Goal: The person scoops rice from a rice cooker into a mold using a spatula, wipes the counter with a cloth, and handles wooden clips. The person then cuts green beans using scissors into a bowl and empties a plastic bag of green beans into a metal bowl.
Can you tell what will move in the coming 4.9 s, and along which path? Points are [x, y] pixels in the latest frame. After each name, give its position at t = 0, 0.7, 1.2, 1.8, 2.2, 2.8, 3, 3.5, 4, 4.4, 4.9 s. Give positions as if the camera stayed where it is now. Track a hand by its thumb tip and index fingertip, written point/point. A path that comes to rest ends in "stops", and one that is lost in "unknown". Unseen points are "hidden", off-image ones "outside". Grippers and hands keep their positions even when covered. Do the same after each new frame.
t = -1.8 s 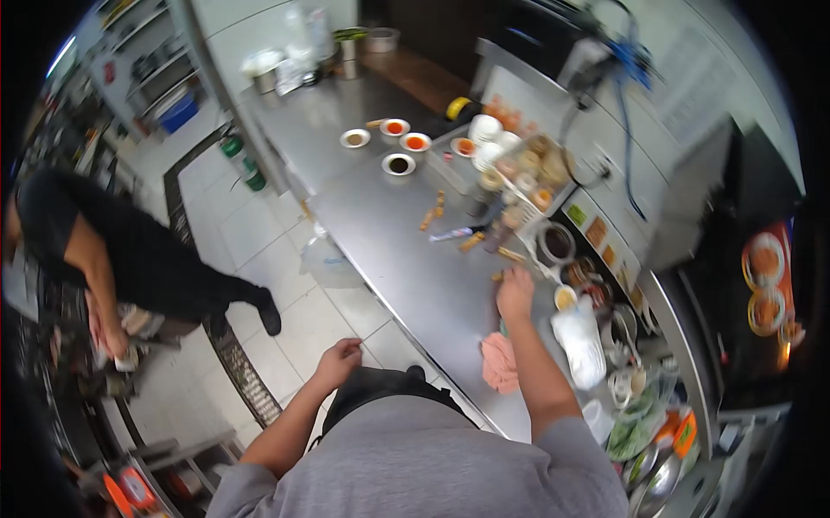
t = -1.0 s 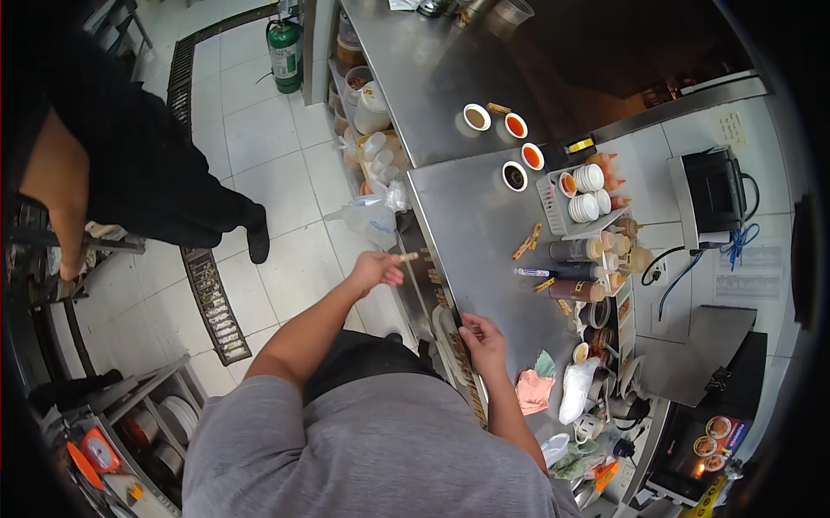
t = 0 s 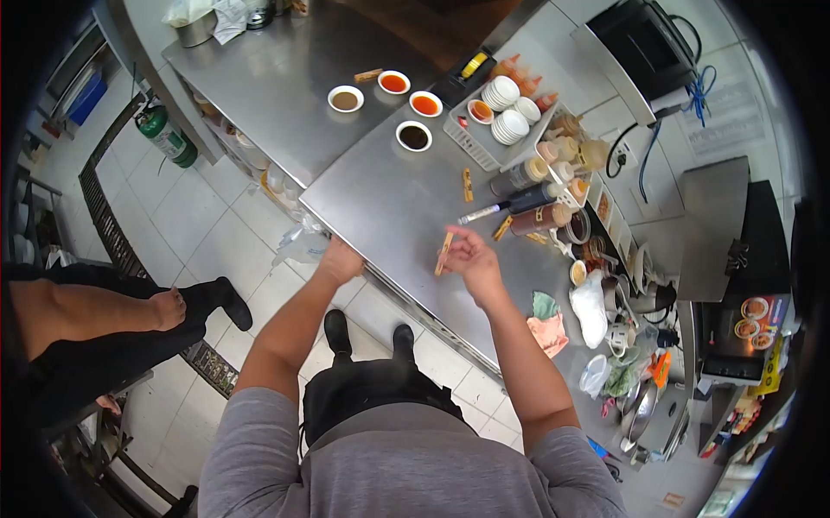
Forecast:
wooden clothespin: [444, 253] [427, 352] [409, 323] hidden hidden hidden hidden hidden hidden hidden hidden
wooden clothespin: [467, 185] [467, 185] [467, 185] [467, 185] [466, 182] [488, 407] [510, 398] hidden hidden hidden hidden
wooden clothespin: [502, 228] [502, 228] [502, 228] [502, 228] [502, 228] [502, 228] [502, 228] [502, 228] [491, 281] [430, 366] [388, 335]
left hand: [362, 249]/[365, 236] [408, 298]/[408, 294] [404, 306]/[404, 302] [404, 314]/[399, 307] [407, 310]/[407, 299] [407, 317]/[407, 304] [408, 318]/[407, 310] [405, 316]/[407, 298] [406, 315]/[410, 293] [403, 313]/[407, 302] [400, 297]/[405, 284]
right hand: [443, 255]/[451, 227] [429, 359]/[425, 351] [406, 325]/[402, 327] [427, 307]/[422, 307] [467, 199]/[468, 189] [483, 409]/[484, 409] [508, 397]/[507, 398] [492, 300]/[486, 299] [495, 298]/[494, 288] [435, 375]/[431, 376] [392, 339]/[388, 344]

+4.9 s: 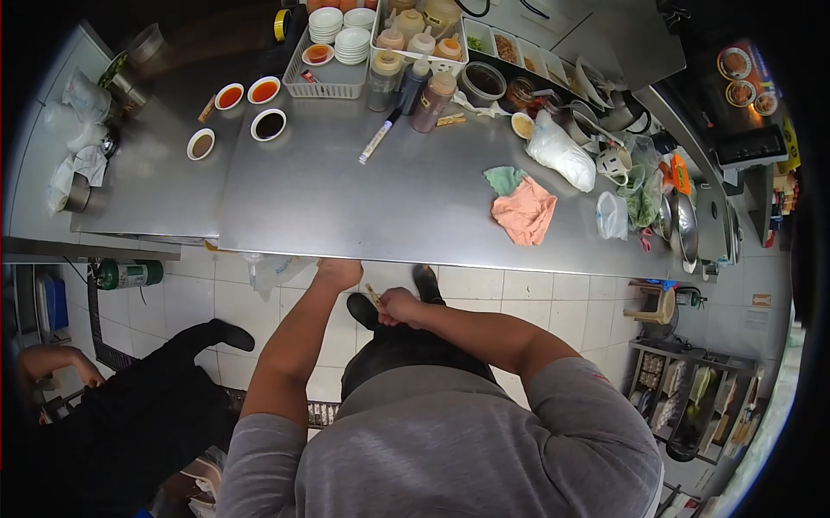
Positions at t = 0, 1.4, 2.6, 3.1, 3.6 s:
wooden clothespin: [450, 120] [483, 301] hidden hidden hidden
pink and green cloth: [521, 206] [521, 206] [519, 223] [650, 282] [515, 226]
left hand: [356, 262]/[355, 248] [429, 272]/[425, 262] [481, 323]/[470, 304] [500, 309]/[489, 290] [730, 439]/[746, 430]
right hand: [378, 302]/[378, 308] [492, 308]/[493, 297] [537, 235]/[546, 214] [654, 279]/[652, 283] [522, 243]/[520, 228]

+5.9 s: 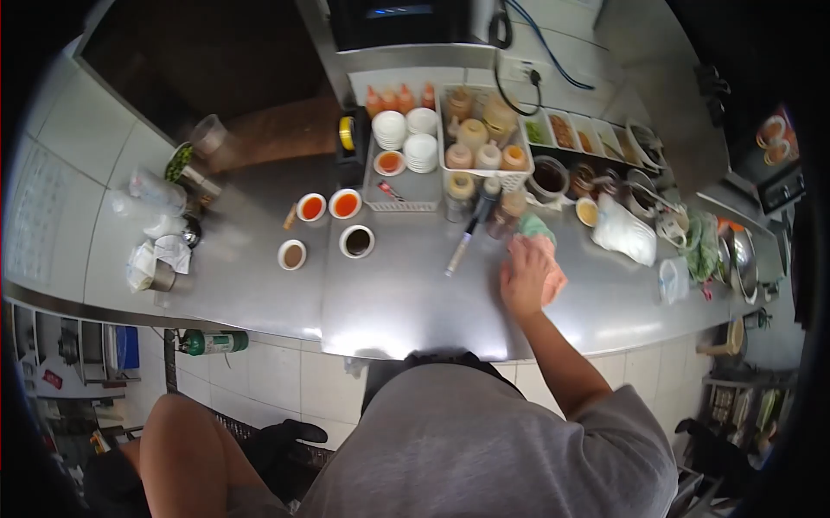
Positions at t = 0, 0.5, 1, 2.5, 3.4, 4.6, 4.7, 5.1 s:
wooden clothespin: [290, 216] [290, 216] [290, 216] [380, 276] [438, 391] hidden hidden hidden
yellowish wooden clothespin: hidden hidden hidden [357, 284] [421, 319] [421, 319] [421, 320] [422, 377]
marker pen: [459, 250] [394, 169] [333, 100] hidden hidden hidden hidden hidden

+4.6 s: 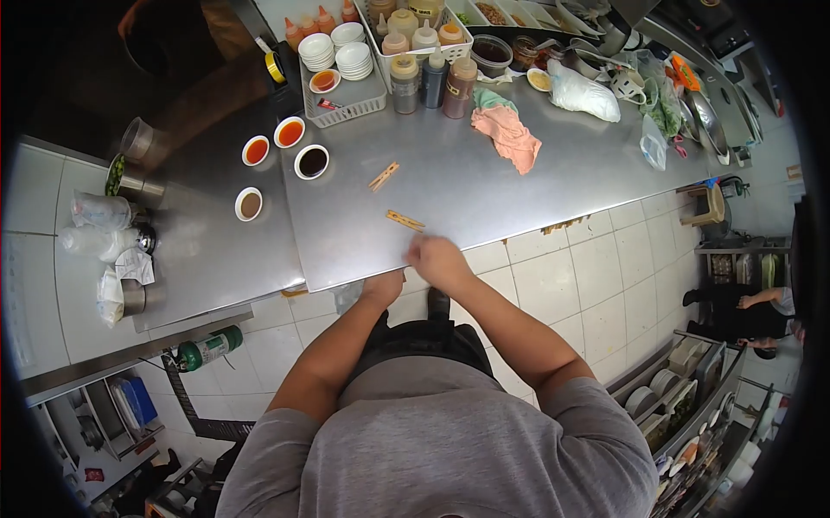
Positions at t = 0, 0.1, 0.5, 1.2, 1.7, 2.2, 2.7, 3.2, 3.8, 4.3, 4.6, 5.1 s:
yellowish wooden clothespin: [403, 220] [404, 220] [425, 283] [600, 216] hidden hidden hidden hidden hidden hidden hidden hidden
wooden clothespin: [384, 176] [384, 176] [384, 176] [384, 176] [384, 176] [475, 241] [482, 277] [453, 260] hidden hidden hidden hidden
left hand: [399, 264]/[398, 262] [400, 260]/[400, 258] [405, 270]/[403, 265] [407, 272]/[402, 259] [440, 276]/[439, 268] [470, 251]/[467, 244] [453, 253]/[447, 241] [447, 259]/[440, 250] [459, 262]/[448, 242] [408, 255]/[409, 242] [516, 174]/[511, 164] [635, 152]/[625, 137]
right hand: [410, 254]/[421, 251] [413, 227]/[421, 218] [440, 294]/[441, 291] [604, 216]/[602, 218] [515, 313]/[518, 318] [493, 279]/[481, 275] [480, 284]/[483, 288] [455, 265]/[462, 267] [447, 268]/[455, 269] [512, 145]/[515, 130] [574, 110]/[577, 91] [641, 90]/[638, 101]

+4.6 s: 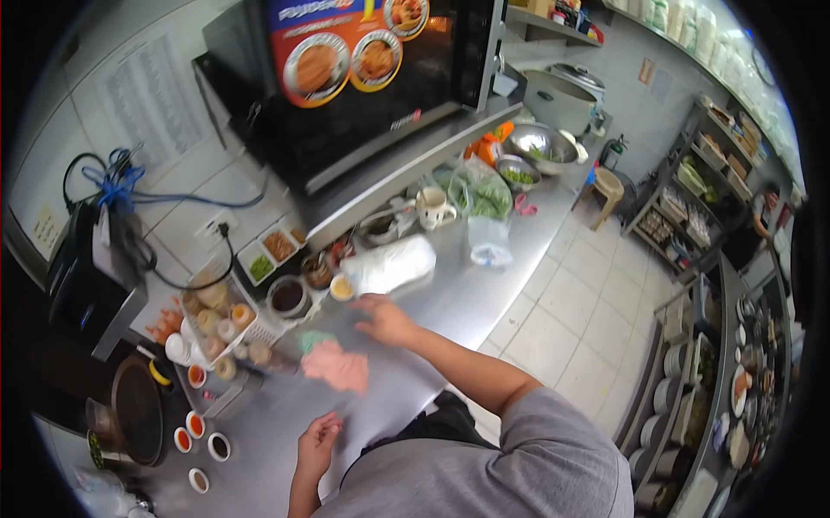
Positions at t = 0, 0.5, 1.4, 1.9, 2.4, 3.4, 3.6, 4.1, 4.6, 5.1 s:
pink and green cloth: [333, 363] [333, 363] [333, 363] [333, 363] [333, 363] [333, 363] [333, 363] [333, 363] [333, 363] [268, 424]
patterned white mug with spoon: [433, 207] [432, 206] [570, 275] [605, 289] [615, 243] [516, 257] [471, 229] [428, 207] stops
left hand: [335, 422]/[333, 410] [434, 323]/[423, 309] unknown
right hand: [363, 321]/[359, 298] [442, 208]/[446, 221] [593, 240]/[596, 242] [636, 245]/[610, 259] [677, 229]/[640, 230] [549, 232]/[555, 252] [497, 229]/[503, 248] [440, 213]/[438, 226] [360, 330]/[349, 317] [273, 446]/[254, 432]

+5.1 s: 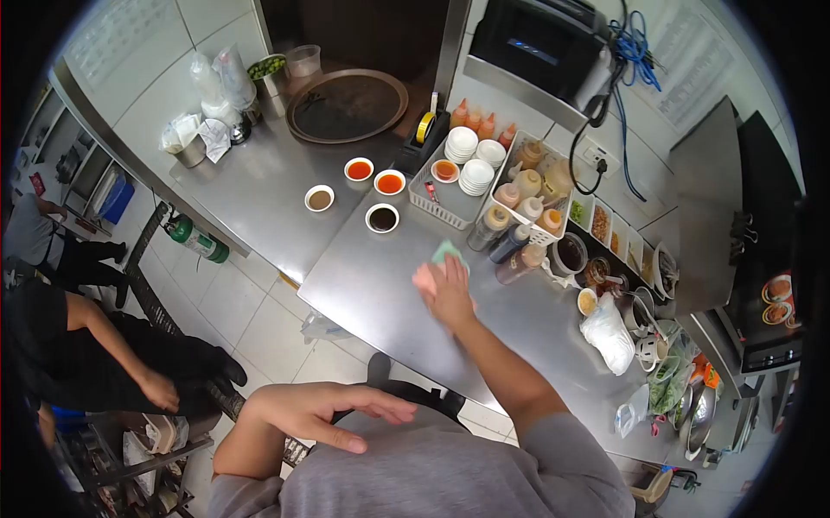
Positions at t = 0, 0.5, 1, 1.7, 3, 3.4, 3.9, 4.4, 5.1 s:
pink and green cloth: [441, 272] [450, 348] [564, 368] stops
clear plastic bag: [632, 412] [632, 412] [632, 412] [643, 441] [695, 391] stops
pink-handled scissors: [656, 429] [656, 429] [656, 429] [656, 429] [660, 449] [664, 481] [706, 447] [722, 405] [725, 413]
left hand: [365, 449]/[410, 404] [380, 400]/[432, 370] [601, 439]/[610, 420] [632, 478]/[642, 451] [712, 412]/[712, 404] [692, 416]/[693, 404] [706, 412]/[704, 407] [715, 420]/[714, 417] [713, 410]/[712, 403]
right hand: [425, 288]/[431, 263] [448, 364]/[447, 357] [626, 409]/[649, 403] [629, 481]/[642, 462] [672, 455]/[671, 451] [674, 485]/[674, 478] [709, 454]/[710, 445] [725, 415]/[727, 406] [728, 420]/[731, 411]

